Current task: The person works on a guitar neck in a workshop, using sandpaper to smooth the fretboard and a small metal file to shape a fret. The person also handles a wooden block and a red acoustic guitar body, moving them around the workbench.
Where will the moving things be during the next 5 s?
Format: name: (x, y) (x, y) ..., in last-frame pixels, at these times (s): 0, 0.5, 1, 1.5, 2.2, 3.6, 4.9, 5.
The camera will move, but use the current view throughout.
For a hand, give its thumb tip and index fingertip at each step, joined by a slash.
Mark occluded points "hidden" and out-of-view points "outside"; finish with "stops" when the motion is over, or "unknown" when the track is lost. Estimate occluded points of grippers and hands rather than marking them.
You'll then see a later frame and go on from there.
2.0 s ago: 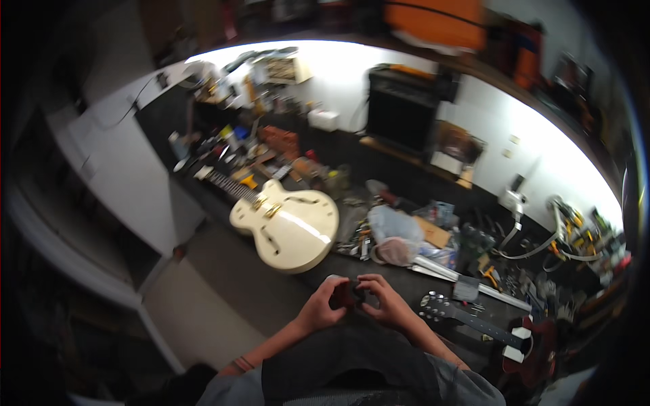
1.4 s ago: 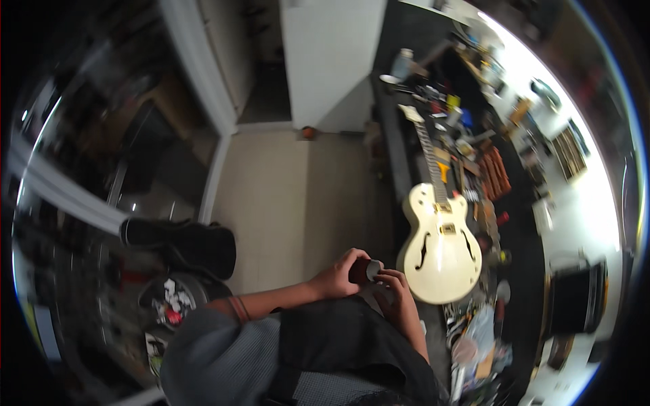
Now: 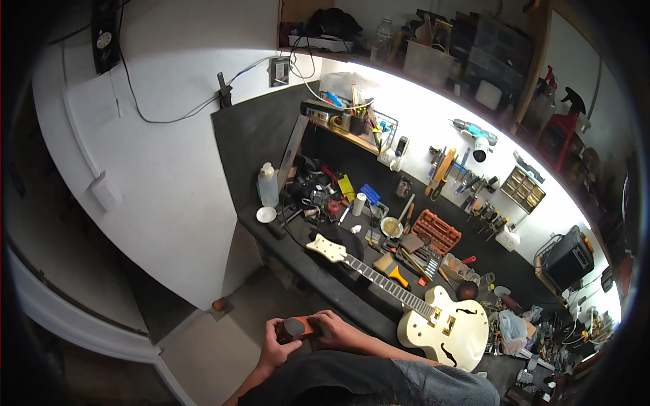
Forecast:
orange and black guitar neck rest: (297, 329) (269, 252) (290, 210) (294, 212) (285, 239) (329, 276) (344, 281) (344, 281)
dark wooden support block: hidden hidden hidden hidden hidden (366, 283) (376, 298) (376, 298)
left hand: (300, 340)/(283, 322) (269, 270)/(257, 253) (284, 221)/(287, 211) (285, 225)/(294, 214) (269, 247)/(279, 234) (346, 262)/(354, 259) stops
right hand: (316, 341)/(309, 317) (286, 272)/(279, 249) (298, 236)/(305, 225) (301, 237)/(307, 237) (304, 262)/(306, 264) (354, 287)/(369, 295) (336, 284)/(354, 277) (337, 283)/(355, 277)

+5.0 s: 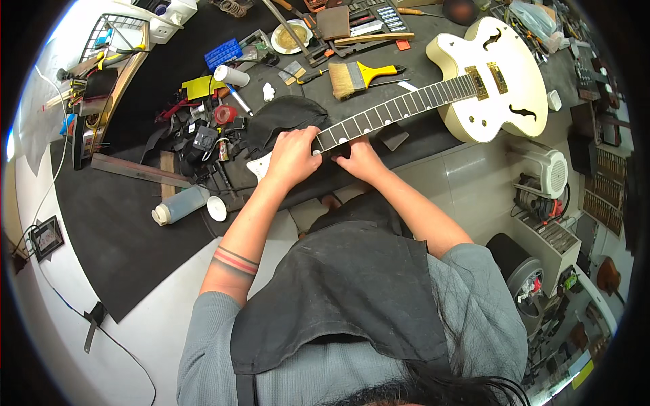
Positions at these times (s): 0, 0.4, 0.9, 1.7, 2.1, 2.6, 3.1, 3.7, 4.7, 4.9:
dark wooden support block: (393, 135) (393, 135) (393, 135) (490, 194) (556, 205) (590, 143) (600, 109) (546, 56) hidden hidden
left hand: (314, 153)/(316, 135) (319, 157)/(320, 130) (320, 157)/(315, 127) (500, 222)/(506, 185) (564, 224)/(565, 196) (605, 153)/(601, 138) (613, 122)/(609, 106) (553, 63)/(548, 48) unknown
right hand: (337, 159)/(340, 130) (327, 153)/(326, 121) (384, 152)/(413, 130) (513, 223)/(518, 206) (572, 223)/(576, 214) unknown

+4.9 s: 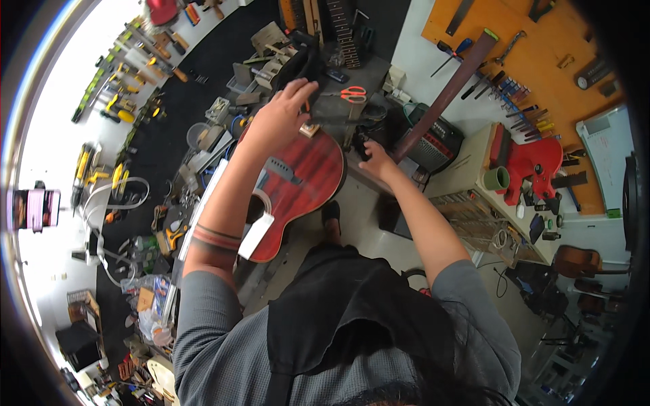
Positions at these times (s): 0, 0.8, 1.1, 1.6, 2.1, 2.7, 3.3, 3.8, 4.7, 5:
bar clamp with black and orange handle: (350, 126) (346, 59) (347, 67) (347, 75) (349, 116) (389, 77) hidden hidden hidden hidden
left hand: (308, 115)/(316, 89) (321, 112)/(302, 104) (320, 104)/(299, 97) (327, 108)/(306, 102) (334, 129)/(311, 106) (346, 146)/(344, 139) (262, 43)/(238, 5) unknown
right hand: (359, 165)/(364, 145) (347, 142)/(347, 143) (348, 146)/(345, 145) (350, 145)/(350, 144) (361, 145)/(362, 145) (405, 110)/(406, 107) outside unknown

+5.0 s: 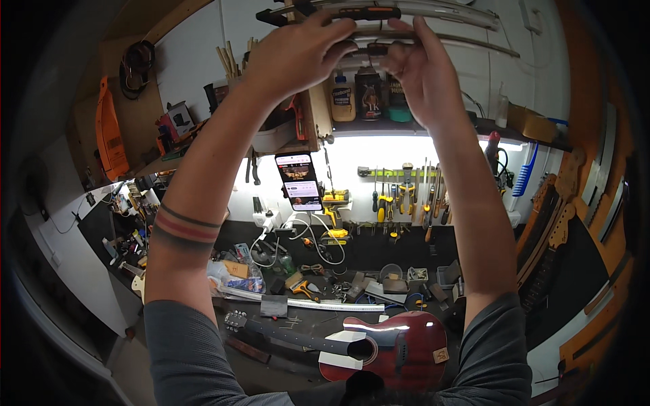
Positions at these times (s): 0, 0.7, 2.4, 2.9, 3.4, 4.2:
small square light wooden pad: (441, 355) (441, 355) (441, 355) (441, 355) (439, 357) (405, 326)
left hand: (349, 48)/(346, 30) (322, 47)/(312, 30) (324, 42)/(311, 27) unknown
right hand: (414, 27)/(387, 27) (411, 20)/(395, 22) (398, 33)/(394, 40) unknown

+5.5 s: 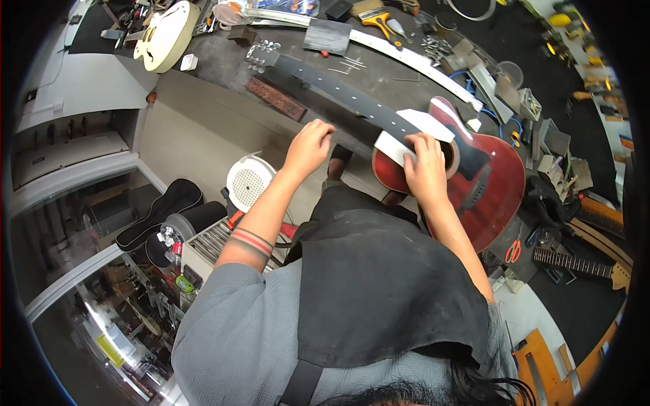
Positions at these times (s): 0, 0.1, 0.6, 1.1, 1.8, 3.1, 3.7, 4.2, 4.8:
left hand: (329, 138)/(332, 133) (309, 126)/(312, 121) (258, 117)/(258, 117) (258, 100)/(251, 111) (264, 96)/(263, 97) (360, 203)/(352, 198) (379, 259)/(382, 260) (386, 274)/(388, 274) (340, 333)/(342, 331)
right hand: (411, 158)/(414, 139) (385, 134)/(389, 107) (309, 114)/(307, 95) (336, 170)/(327, 158) (354, 200)/(350, 188) (354, 267)/(357, 262) (357, 354)/(359, 360) (348, 357)/(350, 364) (352, 361)/(351, 363)

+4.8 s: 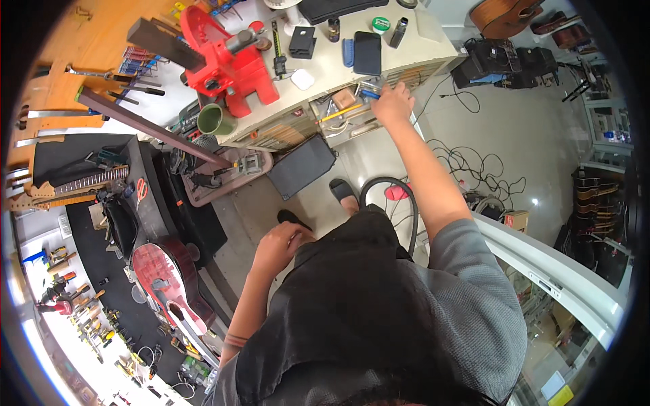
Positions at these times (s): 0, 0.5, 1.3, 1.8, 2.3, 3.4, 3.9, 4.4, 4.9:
small blue-handled fret hammer: (371, 94) (374, 124) (334, 115) (315, 152) (330, 158) (300, 240) (310, 308) (282, 347) (276, 385)
small clear plastic tool drawer: (344, 110) (344, 110) (344, 110) (344, 97) (341, 95) hidden hidden hidden hidden
left hand: (301, 236)/(301, 233) (365, 159)/(370, 166) (340, 119)/(340, 119) (322, 154)/(321, 156) (338, 162)/(331, 161) (306, 247)/(298, 244) (321, 311)/(313, 311) (284, 344)/(285, 347) (278, 382)/(280, 385)
right hand: (376, 100)/(386, 91) (380, 135)/(386, 131) (367, 132)/(363, 132) (348, 98)/(351, 93) (363, 103)/(378, 90) (369, 127)/(366, 129) (332, 155)/(336, 158) (312, 204)/(312, 202) (266, 252)/(267, 248)

